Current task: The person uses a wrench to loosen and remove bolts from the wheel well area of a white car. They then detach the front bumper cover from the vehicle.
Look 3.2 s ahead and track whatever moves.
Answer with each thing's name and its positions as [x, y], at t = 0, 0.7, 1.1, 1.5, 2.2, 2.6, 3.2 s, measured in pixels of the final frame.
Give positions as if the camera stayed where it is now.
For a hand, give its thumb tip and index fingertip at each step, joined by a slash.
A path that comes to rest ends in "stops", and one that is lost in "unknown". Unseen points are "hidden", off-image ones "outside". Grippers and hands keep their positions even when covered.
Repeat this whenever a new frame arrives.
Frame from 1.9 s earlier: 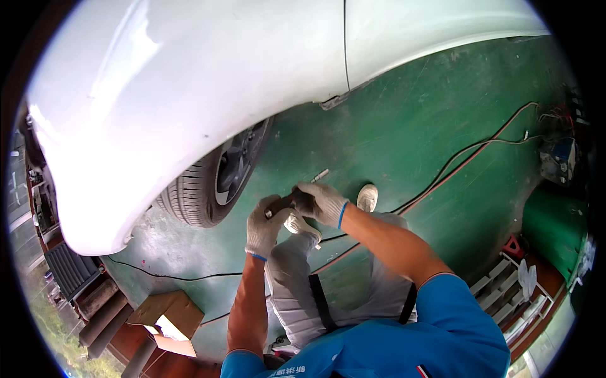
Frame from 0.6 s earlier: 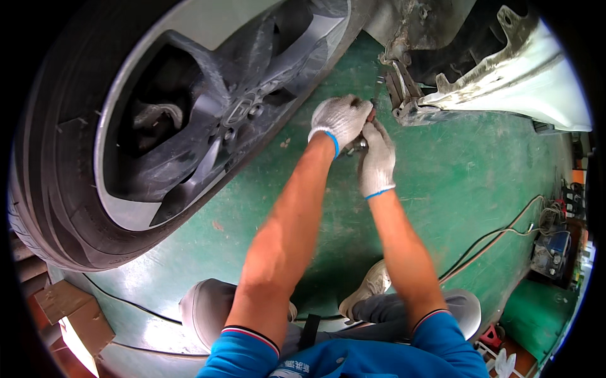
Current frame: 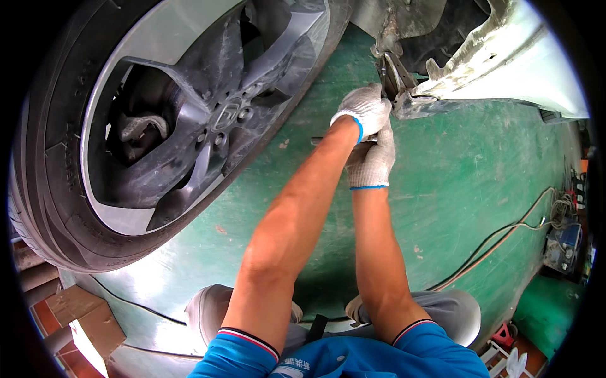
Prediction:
ratchet wrench with black grip: [322, 141] [354, 139] [348, 140] [341, 141] [332, 145] [331, 147] hidden
nut driver with red and black handle: [383, 93] [384, 95] [384, 97] [382, 95] [385, 79] stops
left hand: [383, 101]/[376, 98] [378, 112]/[364, 105] [336, 144]/[336, 140] [360, 97]/[361, 81] [413, 109]/[396, 100] [413, 112]/[395, 100] [414, 108]/[398, 96]
right hand: [383, 118]/[375, 109] [396, 114]/[380, 108] [391, 112]/[380, 106] [389, 112]/[380, 107] [394, 112]/[386, 104] [392, 113]/[384, 104] [389, 118]/[378, 105]

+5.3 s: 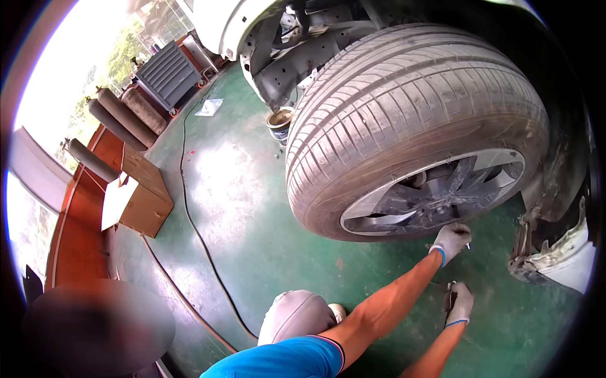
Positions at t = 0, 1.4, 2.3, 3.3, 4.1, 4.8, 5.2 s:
ratchet wrench with black grip: [449, 298] [468, 284] [463, 263] [501, 229] [503, 233] stops
small chrome socket: [468, 246] [478, 255] [478, 233] hidden hidden hidden hidden
left hand: [469, 238]/[469, 234] [474, 248]/[477, 246] [475, 240]/[474, 223] [497, 227]/[495, 221] [501, 236]/[493, 226] [498, 233]/[493, 231] [499, 238]/[493, 234]
right hand: [458, 281]/[453, 288] [488, 269]/[479, 267] [478, 251]/[483, 241] [511, 235]/[508, 229] [513, 235]/[506, 229] [509, 236]/[504, 227] [494, 251]/[488, 241]

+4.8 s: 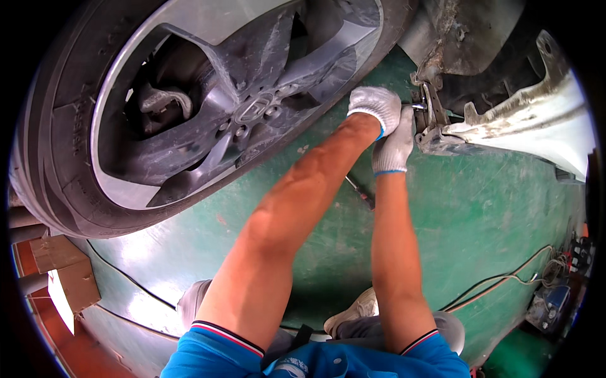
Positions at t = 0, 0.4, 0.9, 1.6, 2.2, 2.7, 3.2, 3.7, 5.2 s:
left hand: [392, 109]/[383, 107] [395, 114]/[385, 111] [394, 109]/[385, 108] [395, 105]/[388, 98] [394, 102]/[386, 95] [396, 103]/[389, 93] [385, 102]/[380, 93] [366, 108]/[366, 89] [385, 115]/[378, 107]
right hand: [409, 108]/[397, 98] [394, 130]/[382, 121] [411, 109]/[398, 97] [395, 129]/[382, 116] [397, 116]/[385, 101] [404, 108]/[394, 94] [410, 106]/[403, 100] [424, 109]/[412, 99] [411, 111]/[407, 105]

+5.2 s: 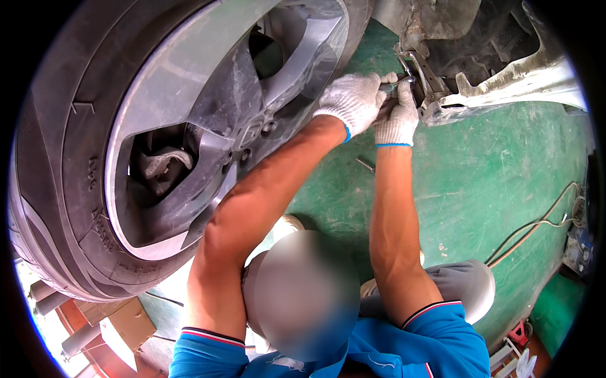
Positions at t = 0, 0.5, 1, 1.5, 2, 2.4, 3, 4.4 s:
ratchet wrench with black grip: [394, 85] [395, 82] [393, 83] [402, 81] [406, 81] [396, 85] [408, 83] [394, 82]
left hand: [379, 95]/[370, 88] [382, 86]/[372, 78] [384, 89]/[370, 80] [380, 92]/[369, 79] [448, 125]/[434, 99] [444, 101]/[435, 94] [453, 106]/[442, 96] [455, 109]/[443, 98]
right hand: [404, 82]/[398, 77] [410, 81]/[401, 73] [400, 76]/[399, 71] [389, 80]/[391, 73] [389, 77]/[381, 69] [381, 81]/[378, 78] [379, 88]/[378, 84] [377, 76]/[382, 71]

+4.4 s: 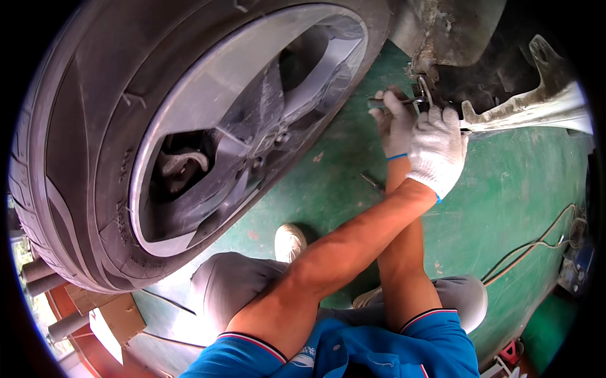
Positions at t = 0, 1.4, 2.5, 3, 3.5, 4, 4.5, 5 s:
left hand: [460, 132]/[449, 120] [469, 127]/[451, 115] [472, 126]/[454, 114] [468, 131]/[452, 113] [475, 131]/[456, 118] [468, 129]/[452, 116] stops
right hand: [387, 94]/[392, 89] [395, 88]/[388, 84] [385, 100]/[387, 99] [384, 98]/[385, 95] [392, 100]/[394, 97] [378, 98]/[384, 97] [392, 96]/[390, 96] [454, 115]/[429, 96]

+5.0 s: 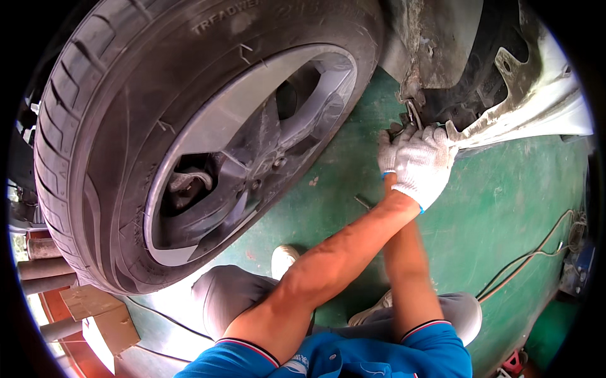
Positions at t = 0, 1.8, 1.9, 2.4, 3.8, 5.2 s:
right hand: [441, 135]/[416, 120] [372, 128]/[371, 131] [373, 128]/[372, 131] [377, 123]/[378, 121] [408, 140]/[389, 131] [391, 133]/[386, 124]

